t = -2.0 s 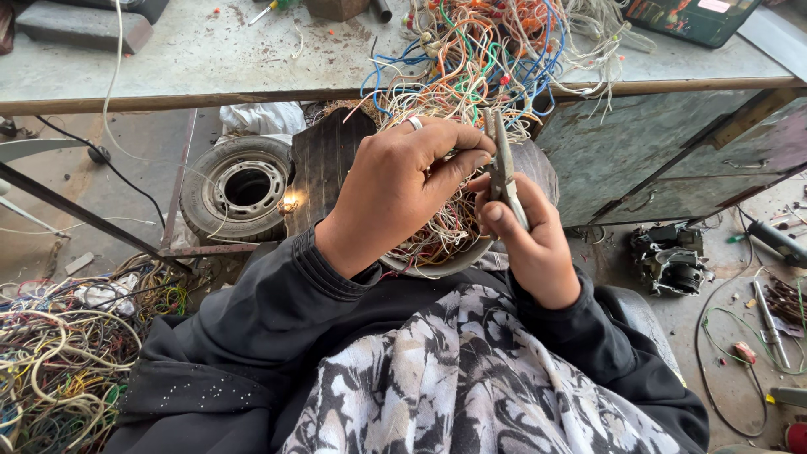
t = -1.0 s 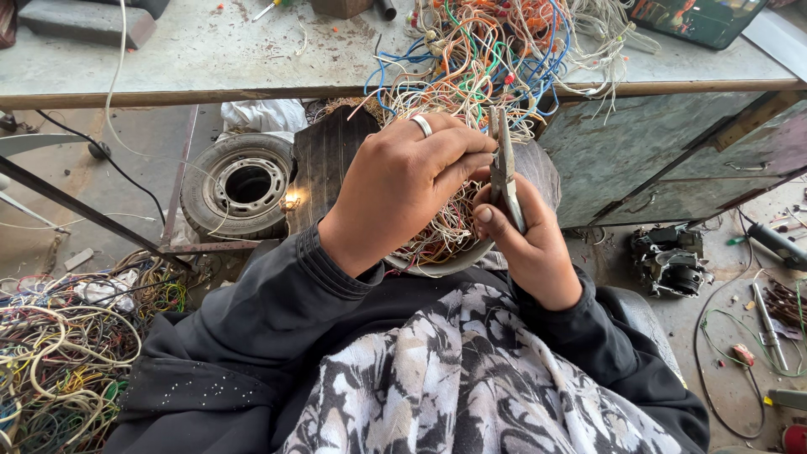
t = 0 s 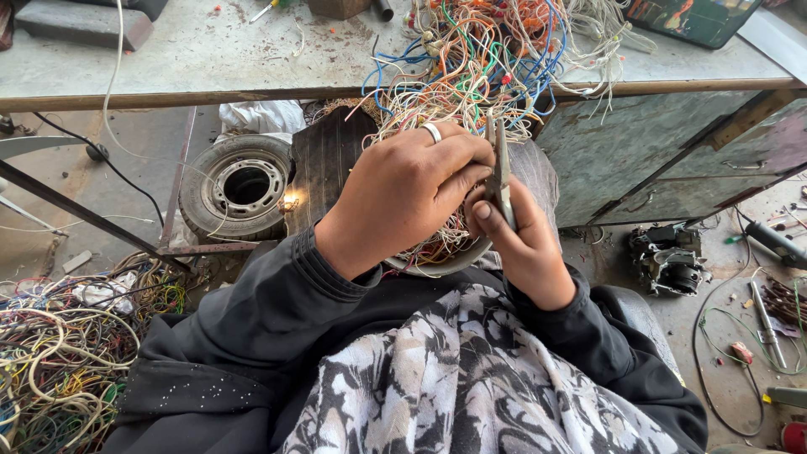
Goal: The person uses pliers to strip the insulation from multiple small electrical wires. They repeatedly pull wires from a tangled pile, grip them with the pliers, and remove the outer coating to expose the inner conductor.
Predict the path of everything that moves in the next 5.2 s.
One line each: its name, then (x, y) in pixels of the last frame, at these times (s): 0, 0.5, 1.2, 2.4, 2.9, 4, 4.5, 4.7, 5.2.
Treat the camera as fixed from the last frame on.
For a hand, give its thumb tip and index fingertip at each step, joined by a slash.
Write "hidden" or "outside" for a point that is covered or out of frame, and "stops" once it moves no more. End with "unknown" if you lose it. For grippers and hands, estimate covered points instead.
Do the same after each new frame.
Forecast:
metal long-nose pliers: (499, 182) (504, 192) (499, 196) (495, 197) (483, 198) (501, 189) stops
thin white wires with small blue connector: hidden hidden hidden hidden hidden (499, 177) (502, 165) (503, 162) (492, 143)
left hand: (485, 172)/(485, 158) (493, 187)/(492, 171) (482, 198)/(489, 175) (488, 181)/(486, 173) (468, 198)/(473, 182) (491, 174)/(488, 161) (493, 158)/(487, 148) (493, 157)/(489, 145) (475, 143)/(485, 130)
right hand: (481, 210)/(473, 196) (478, 222)/(471, 218) (486, 216)/(468, 205) (476, 224)/(464, 190) (469, 225)/(456, 216) (488, 218)/(469, 186) (492, 221)/(465, 181) (497, 220)/(468, 176) (491, 224)/(466, 164)

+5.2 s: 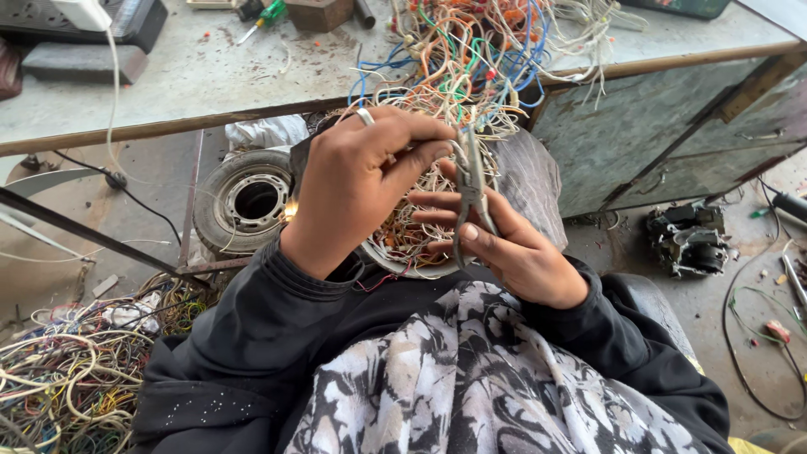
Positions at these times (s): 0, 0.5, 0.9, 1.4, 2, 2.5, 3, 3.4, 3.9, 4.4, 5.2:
metal long-nose pliers: (472, 192) (480, 185) (477, 185) (468, 189) (469, 188) (463, 190) (473, 190) (488, 192) (464, 190) (479, 183) (507, 197)
thin white wires with small blue connector: (454, 144) (456, 165) (459, 164) (457, 175) (458, 181) (452, 171) (457, 175) (467, 185) (453, 151) (467, 164) (438, 128)
left hand: (437, 146)/(445, 132) (439, 173)/(446, 151) (447, 172)/(443, 159) (445, 185)/(442, 171) (444, 186)/(442, 176) (441, 172)/(424, 174) (440, 180)/(426, 176) (452, 192)/(447, 182) (444, 153)/(437, 146) (459, 176)/(452, 159) (439, 142)/(441, 127)
right hand: (468, 224)/(442, 165) (471, 217)/(456, 170) (466, 214)/(456, 172) (469, 216)/(449, 177) (466, 222)/(445, 186) (459, 224)/(447, 168) (455, 223)/(450, 212) (454, 222)/(455, 218) (457, 220)/(438, 168) (464, 214)/(457, 186) (485, 220)/(468, 165)

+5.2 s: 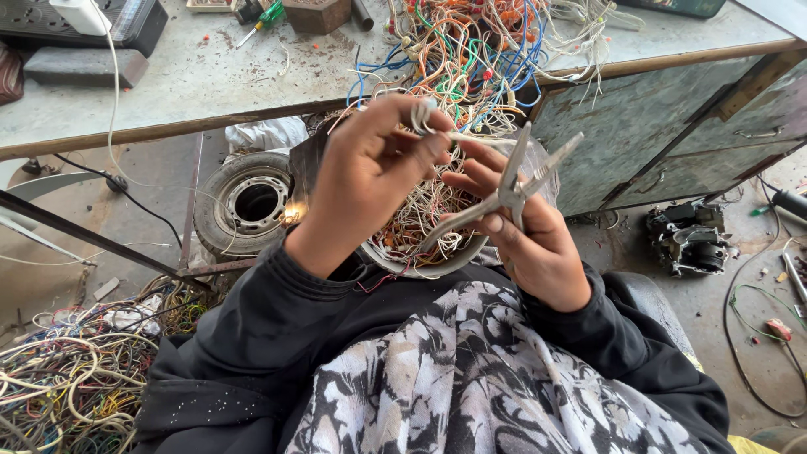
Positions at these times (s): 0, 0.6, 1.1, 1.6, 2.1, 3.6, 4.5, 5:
metal long-nose pliers: (509, 197) (559, 172) (545, 171) (481, 194) (483, 192) (496, 184) (486, 187) (482, 187)
thin white wires with small blue connector: (441, 129) (453, 156) (433, 128) (438, 123) (470, 150) (485, 177) (472, 164) (471, 166)
left hand: (442, 143)/(444, 128) (448, 156)/(465, 118) (413, 131)/(421, 107) (426, 139)/(425, 108) (462, 165)/(457, 140) (483, 194)/(474, 170) (469, 178)/(463, 165) (467, 180)/(458, 165)
right hand: (488, 219)/(471, 165) (536, 193)/(505, 164) (523, 195)/(497, 155) (469, 213)/(454, 168) (470, 211)/(463, 182) (474, 209)/(476, 181) (477, 213)/(469, 172) (466, 213)/(468, 159)

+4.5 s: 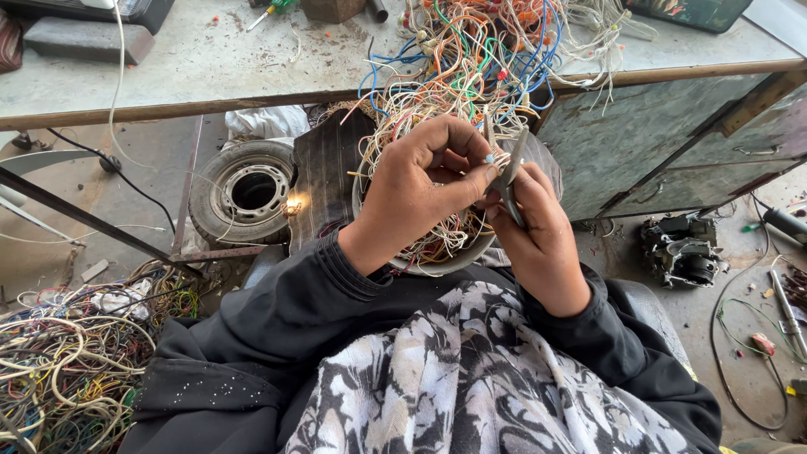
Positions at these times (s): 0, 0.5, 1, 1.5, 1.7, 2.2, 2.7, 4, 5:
metal long-nose pliers: (502, 184) (498, 184) (498, 182) (509, 173) (508, 176) (510, 184) (502, 178) (481, 173) (481, 169)
thin white wires with small blue connector: (493, 159) (492, 161) (494, 162) (503, 165) (498, 173) (493, 159) (483, 151) (464, 143) (459, 125)
left hand: (489, 173)/(483, 159) (486, 176)/(478, 160) (487, 174)/(478, 165) (497, 184)/(489, 167) (500, 187)/(491, 168) (486, 168)/(485, 152) (486, 164)/(475, 146) (472, 164)/(468, 142) (449, 123)/(457, 104)
right hand: (491, 210)/(486, 168) (480, 209)/(485, 155) (482, 207)/(493, 151) (488, 201)/(496, 158) (487, 200)/(489, 174) (495, 202)/(493, 176) (492, 203)/(501, 180) (520, 202)/(492, 202) (515, 201)/(495, 202)

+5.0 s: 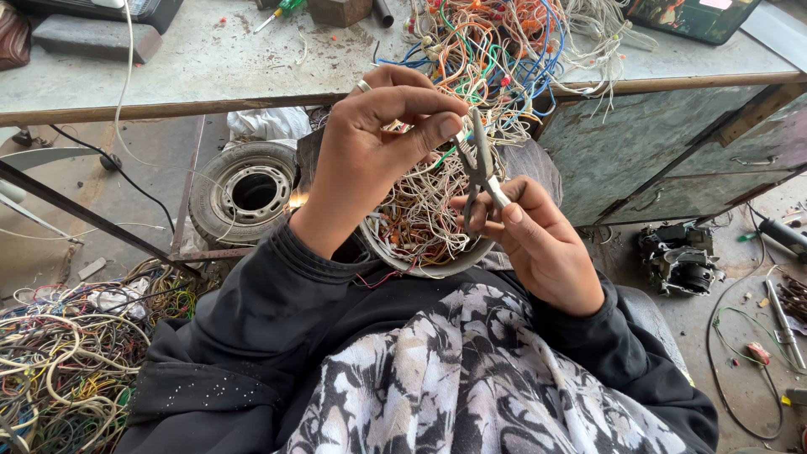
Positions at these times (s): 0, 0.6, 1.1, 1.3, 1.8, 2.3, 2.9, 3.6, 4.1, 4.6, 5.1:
metal long-nose pliers: (482, 174) (492, 170) (491, 168) (491, 167) (494, 165) (493, 168) (495, 164) (500, 177) (497, 173) (499, 177) (509, 185)
thin white wires with small blue connector: (462, 130) (469, 136) (474, 136) (475, 134) (482, 138) (476, 146) (475, 142) (493, 164) (480, 149) (480, 147) (490, 163)
left hand: (452, 128)/(460, 110) (472, 151)/(460, 131) (477, 156)/(466, 126) (477, 155)/(466, 123) (479, 156)/(468, 136) (477, 161)/(467, 139) (479, 157)/(468, 137) (492, 179)/(485, 159) (481, 163)/(472, 144) (480, 161)/(472, 146) (488, 175)/(480, 160)
right hand: (515, 205)/(496, 206) (508, 205)/(493, 200) (496, 212)/(493, 201) (501, 209)/(496, 200) (505, 206)/(498, 202) (510, 199)/(502, 205) (502, 197)/(503, 178) (497, 197)/(484, 203) (487, 203)/(496, 187) (487, 211)/(497, 192) (485, 210)/(507, 204)

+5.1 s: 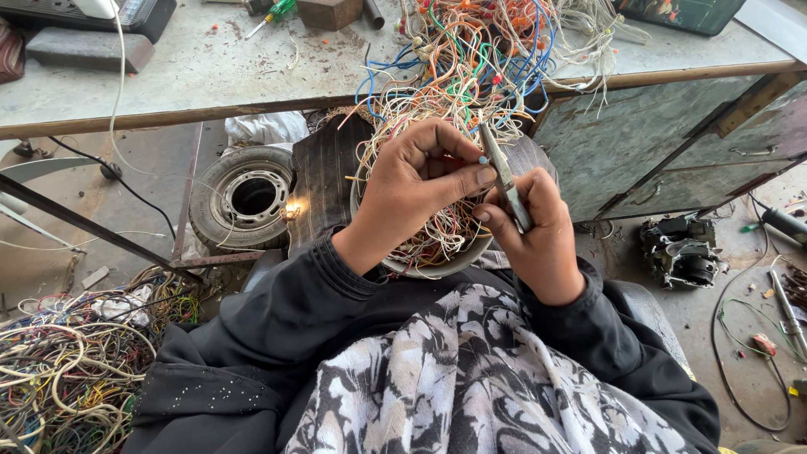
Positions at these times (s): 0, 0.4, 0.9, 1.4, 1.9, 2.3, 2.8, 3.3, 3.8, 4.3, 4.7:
metal long-nose pliers: (504, 182) (495, 175) (492, 172) (493, 174) (501, 178) (499, 187) (501, 175) (496, 170) (492, 178) (479, 187) (481, 181)
thin white wires with small blue connector: (483, 160) (476, 151) (472, 146) (474, 146) (480, 153) (478, 173) (484, 160) (474, 146) (461, 136) (431, 99) (464, 128)
left hand: (481, 172)/(473, 157) (479, 163)/(469, 143) (474, 159)/(465, 141) (476, 161)/(465, 141) (484, 171)/(474, 144) (494, 189)/(487, 164) (491, 181)/(482, 140) (480, 165)/(467, 138) (465, 149)/(459, 132) (437, 120)/(428, 96) (462, 139)/(461, 121)
right hand: (480, 207)/(503, 201) (479, 202)/(503, 176) (485, 197)/(503, 186) (483, 209)/(499, 191) (464, 215)/(511, 185) (482, 203)/(487, 188) (477, 201)/(493, 181) (483, 202)/(500, 200) (483, 200)/(492, 199) (478, 211)/(475, 201) (478, 207)/(475, 191)

